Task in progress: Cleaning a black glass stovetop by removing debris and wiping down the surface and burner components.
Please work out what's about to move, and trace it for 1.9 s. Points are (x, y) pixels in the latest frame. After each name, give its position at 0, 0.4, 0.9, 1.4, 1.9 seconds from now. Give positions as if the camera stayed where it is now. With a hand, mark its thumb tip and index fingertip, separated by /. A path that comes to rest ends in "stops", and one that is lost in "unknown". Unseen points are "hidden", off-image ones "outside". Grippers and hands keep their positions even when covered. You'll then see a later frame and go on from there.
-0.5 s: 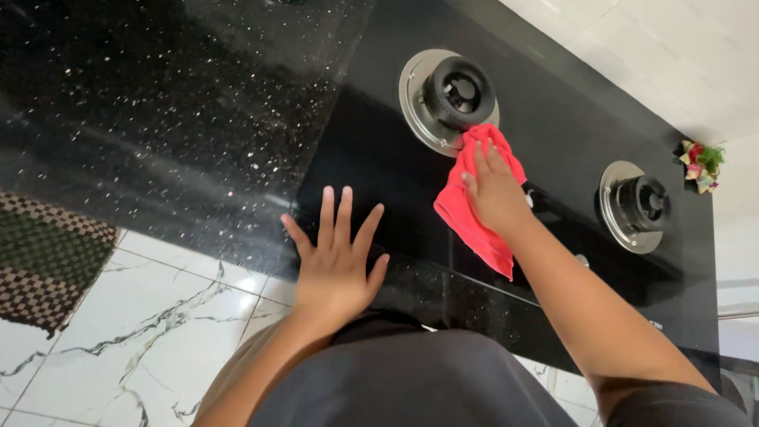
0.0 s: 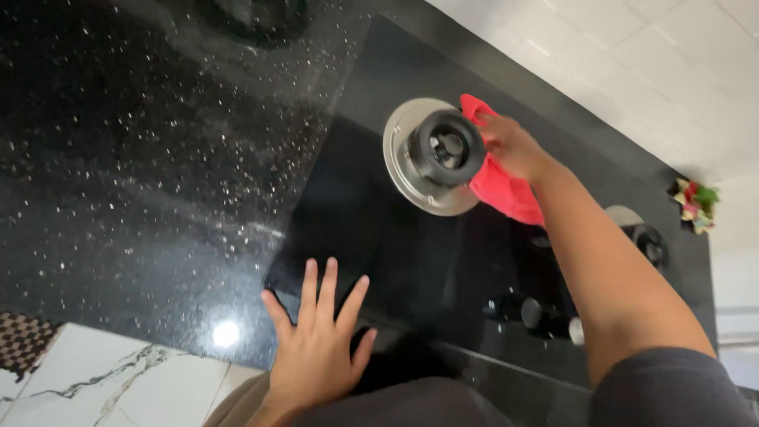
red cleaning cloth: (500, 178) (400, 116) (457, 114) (487, 242) (492, 370)
right hand: (488, 149)/(466, 132) (430, 115)/(409, 118) (469, 134)/(454, 117) (464, 228)/(474, 205) (463, 357)/(453, 337)

